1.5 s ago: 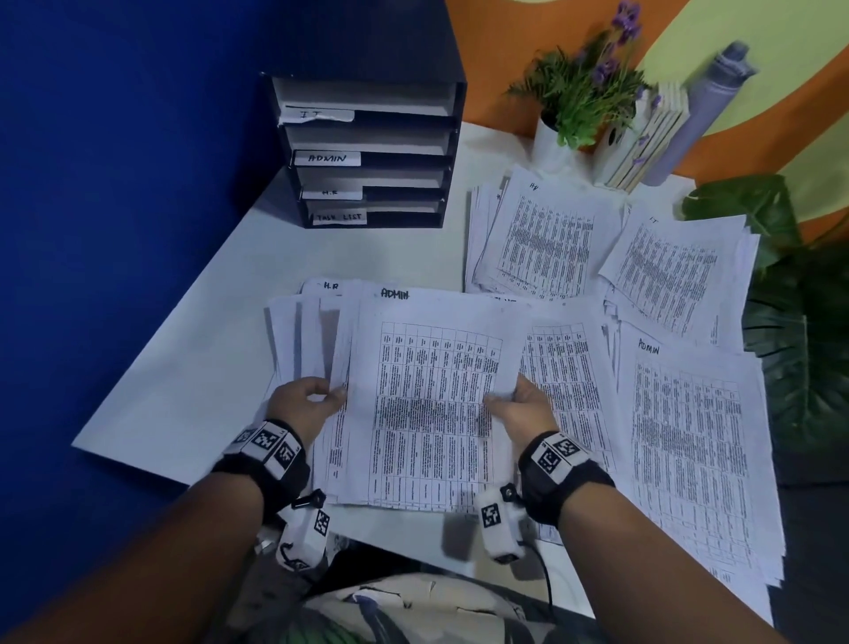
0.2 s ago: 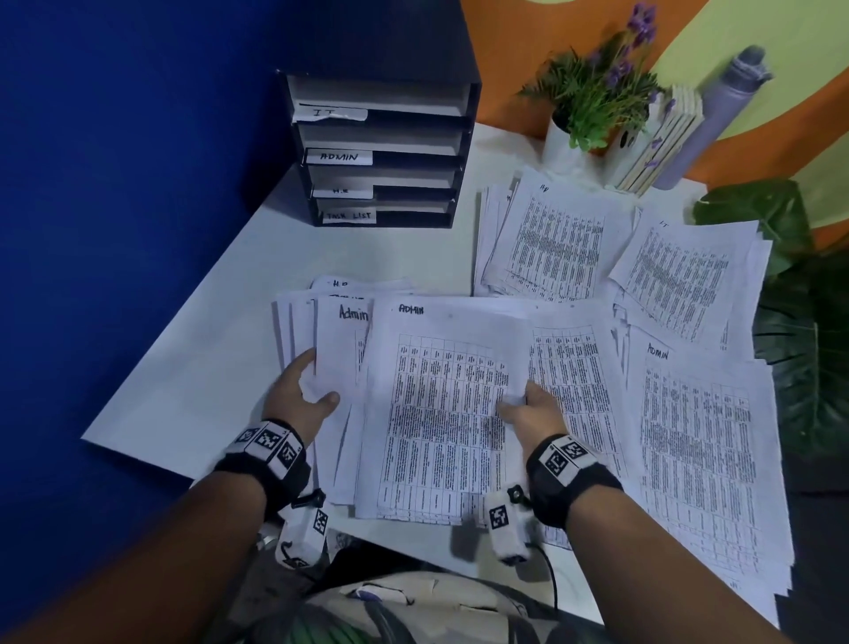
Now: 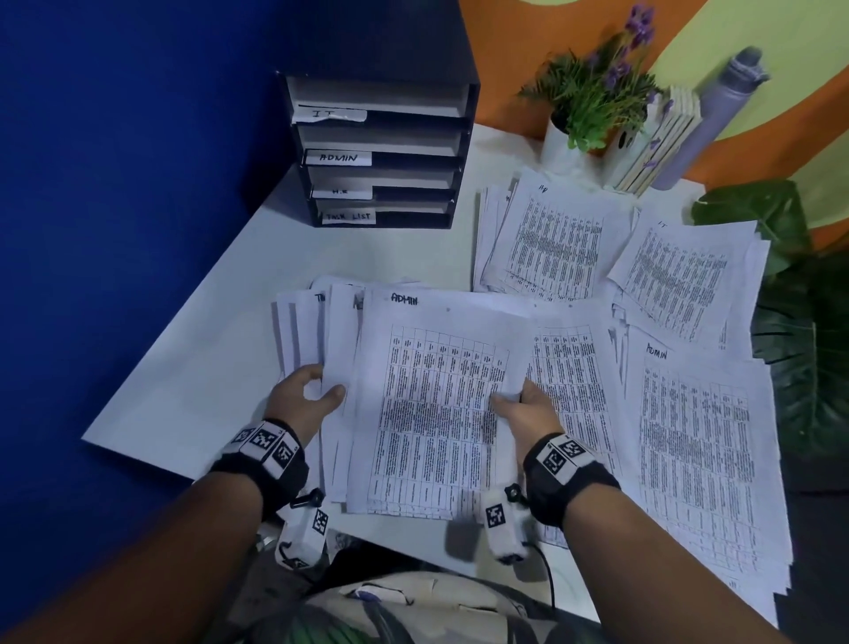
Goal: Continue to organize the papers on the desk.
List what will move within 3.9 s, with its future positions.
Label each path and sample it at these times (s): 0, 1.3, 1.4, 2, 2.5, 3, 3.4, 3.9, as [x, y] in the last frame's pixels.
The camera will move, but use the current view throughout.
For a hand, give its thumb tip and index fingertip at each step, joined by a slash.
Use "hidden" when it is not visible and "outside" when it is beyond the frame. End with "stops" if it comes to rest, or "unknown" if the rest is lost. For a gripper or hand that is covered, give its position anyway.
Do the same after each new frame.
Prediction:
printed sheets headed ADMIN: [435, 404] [641, 403] [673, 414] [707, 446] stops
printed sheet headed TASK LIST: hidden [463, 373] [476, 377] [502, 371] [553, 350] [553, 389] [543, 380] [543, 380]
printed sheets headed H.R: hidden [337, 357] [337, 357] [337, 357] [337, 357] [337, 357] [397, 429] [414, 381]
left hand: [342, 385]/[327, 368] [388, 355]/[373, 332] [399, 358]/[384, 336] [419, 364]/[393, 309] [363, 373]/[344, 333] [366, 420]/[333, 369] [381, 457]/[363, 401] [318, 408]/[286, 362]
right hand: [488, 401]/[491, 391] [716, 393]/[728, 388] [752, 402]/[762, 395] [597, 383]/[591, 361] [588, 400]/[585, 346] [544, 413]/[531, 392] [432, 399]/[437, 398] [479, 367]/[477, 364]

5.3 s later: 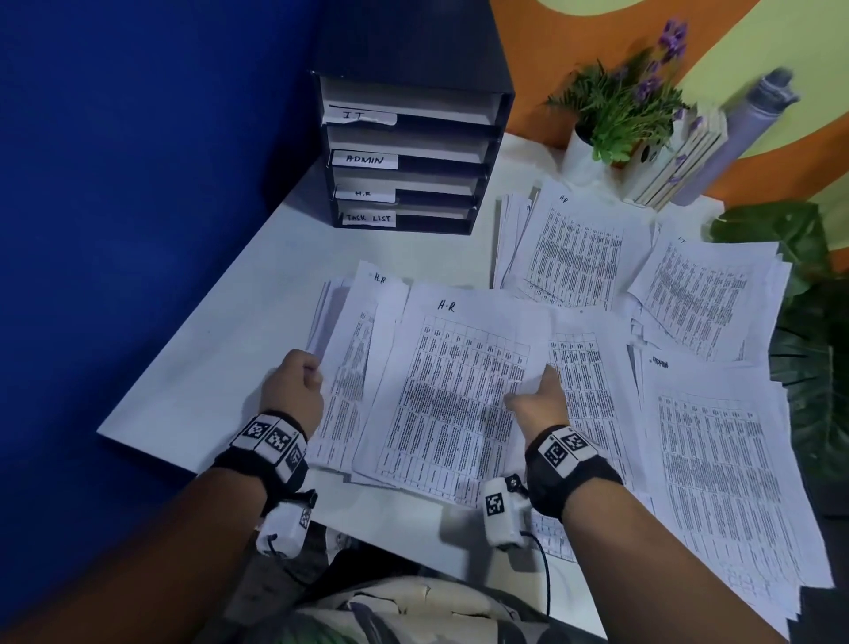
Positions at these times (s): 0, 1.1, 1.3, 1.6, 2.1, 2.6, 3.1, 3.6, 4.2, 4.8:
printed sheets headed H.R: [451, 396] [434, 408] [431, 407] [427, 399] [434, 405] [432, 401] [433, 416] [443, 368] [485, 325] [576, 256]
left hand: [304, 378]/[316, 365] [342, 415]/[313, 366] [338, 392]/[317, 371] [344, 396]/[326, 375] [336, 377]/[340, 361] [347, 385]/[339, 390] [332, 387]/[340, 364] [385, 382]/[375, 338] [389, 368]/[382, 331] [367, 411]/[345, 358]
right hand: [508, 397]/[524, 365] [493, 389]/[495, 384] [486, 388]/[489, 381] [479, 387]/[483, 376] [489, 398]/[494, 382] [488, 389]/[503, 359] [492, 407]/[491, 383] [512, 365]/[524, 343] [565, 395]/[573, 351] [620, 337]/[635, 303]

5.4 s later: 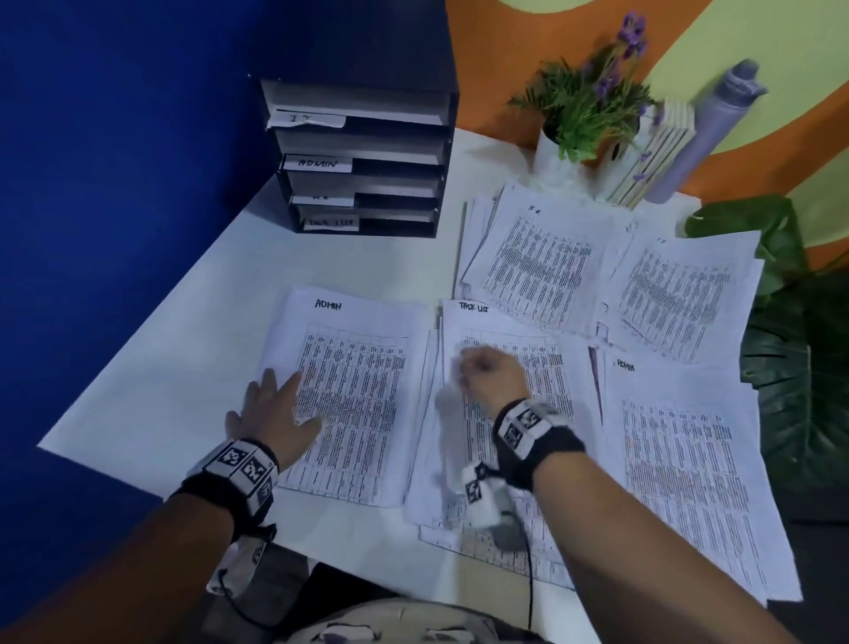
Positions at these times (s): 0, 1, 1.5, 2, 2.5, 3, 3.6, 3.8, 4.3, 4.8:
printed sheets headed ADMIN: [348, 396] [377, 393] [412, 387] [396, 401] [385, 394] [415, 410] [398, 392] [425, 393] [491, 315] [673, 442]
printed sheet headed H.R: hidden hidden hidden hidden hidden [303, 402] [306, 371] [327, 370] [364, 387] [367, 386]
left hand: [320, 414]/[295, 368] [299, 418]/[272, 377] [279, 419]/[268, 375] [291, 396]/[277, 378] [310, 388]/[313, 380] [290, 409]/[262, 363] [287, 364]/[283, 351] [301, 367]/[294, 353] [312, 403]/[303, 371] [314, 404]/[300, 374]
right hand: [466, 363]/[455, 357] [427, 394]/[436, 400] [472, 396]/[483, 382] [465, 423]/[468, 411] [449, 405]/[471, 370] [484, 414]/[481, 402] [468, 391]/[495, 357] [499, 408]/[483, 395] [553, 370]/[525, 312] [749, 479]/[728, 453]

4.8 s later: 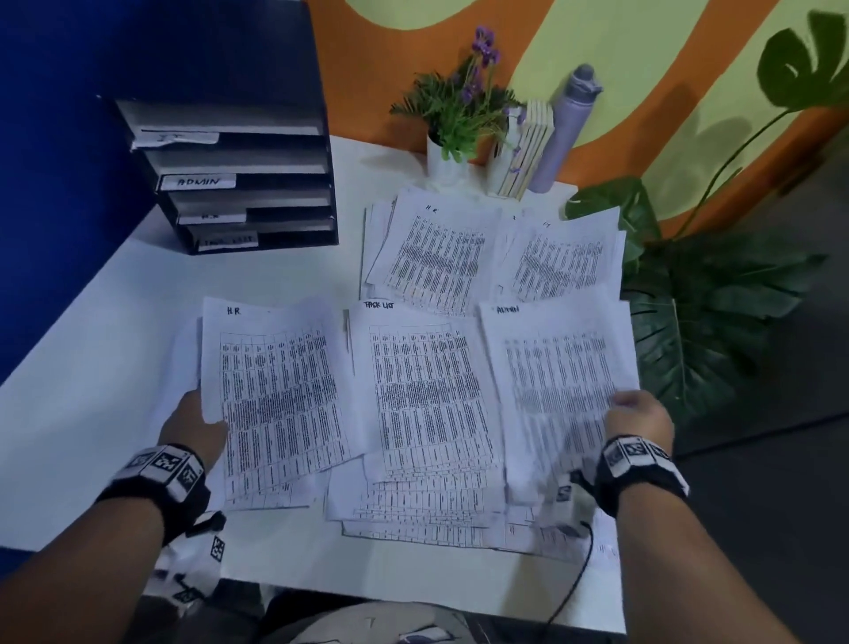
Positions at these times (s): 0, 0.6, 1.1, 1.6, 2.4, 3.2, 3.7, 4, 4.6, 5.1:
printed sheet headed H.R: [276, 396] [279, 398] [332, 407] [410, 263] [437, 259] stops
printed sheets headed ADMIN: hidden hidden [220, 405] [249, 407] [260, 417] [281, 427] [300, 429] [314, 418] [312, 428] [517, 405]
left hand: [220, 422]/[204, 396] [211, 419]/[208, 407] [205, 443]/[154, 402] [188, 427]/[155, 405] [176, 404]/[167, 409] [173, 433]/[176, 421] [205, 432]/[183, 406] [191, 438]/[156, 398] [175, 419]/[171, 404] [199, 430]/[177, 404]
right hand: [626, 416]/[610, 398] [395, 376]/[398, 352] [393, 409]/[396, 395] [453, 298]/[444, 276] [342, 346]/[366, 325] [345, 391]/[364, 381] [360, 405]/[365, 399] [367, 396]/[385, 377] [369, 398]/[382, 384] [586, 376]/[588, 374]

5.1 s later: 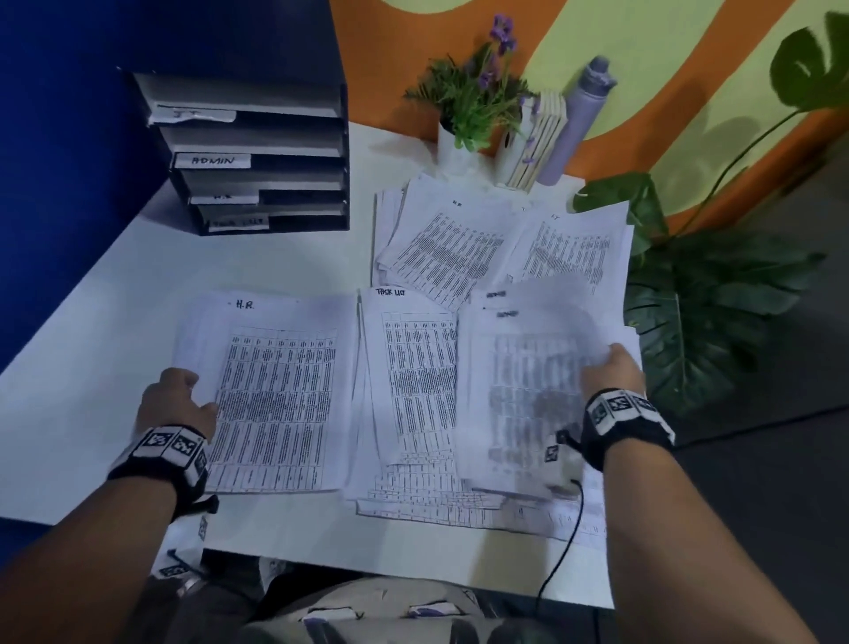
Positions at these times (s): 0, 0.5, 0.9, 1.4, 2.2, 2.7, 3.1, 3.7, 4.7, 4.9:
printed sheets headed ADMIN: [528, 392] [580, 406] stops
printed sheets headed H.R: [276, 392] [283, 392] [301, 394] [329, 414] [325, 404] [322, 373] [341, 399] [331, 424] [318, 403] [324, 419]
left hand: [213, 410]/[191, 384] [211, 397]/[225, 381] [229, 384]/[206, 353] [213, 413]/[188, 377] [215, 411]/[186, 379] [219, 378]/[219, 372] [217, 411]/[181, 375] [218, 414]/[183, 372] [183, 393]/[171, 381] [183, 400]/[153, 357]
right hand: [596, 365]/[598, 363] [512, 341]/[499, 333] [353, 356]/[368, 346] [381, 377]/[390, 381] [387, 376]/[406, 366] [382, 362]/[391, 347] [395, 379]/[397, 367] [365, 376]/[380, 364] [369, 378]/[367, 350] [371, 378]/[371, 354]

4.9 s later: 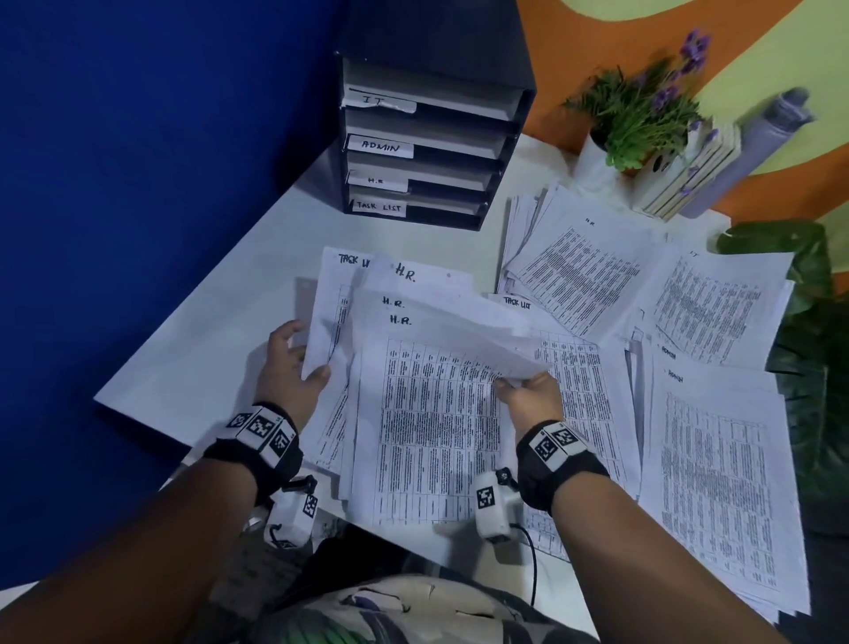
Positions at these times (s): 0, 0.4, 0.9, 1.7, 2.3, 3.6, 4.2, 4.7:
printed sheets headed H.R: [435, 414] [427, 391] [423, 379] [590, 261] stops
printed sheet headed TASK LIST: [332, 332] hidden hidden [406, 345] [444, 325] [574, 396] stops
printed sheets headed TASK LIST: hidden hidden hidden hidden hidden [389, 384] [418, 374] [461, 356]
left hand: [324, 369]/[309, 325] [348, 362]/[336, 369] [356, 346]/[354, 345] [339, 364]/[349, 337] [355, 345]/[372, 324] [317, 386]/[305, 370] [296, 381]/[268, 348] [338, 382]/[318, 363]
right hand: [494, 388]/[501, 364] [491, 379]/[504, 351] [488, 362]/[497, 349] [630, 309]/[662, 275] [559, 295]/[560, 278] [443, 384]/[456, 388] [466, 373]/[477, 370] [512, 364]/[518, 351]

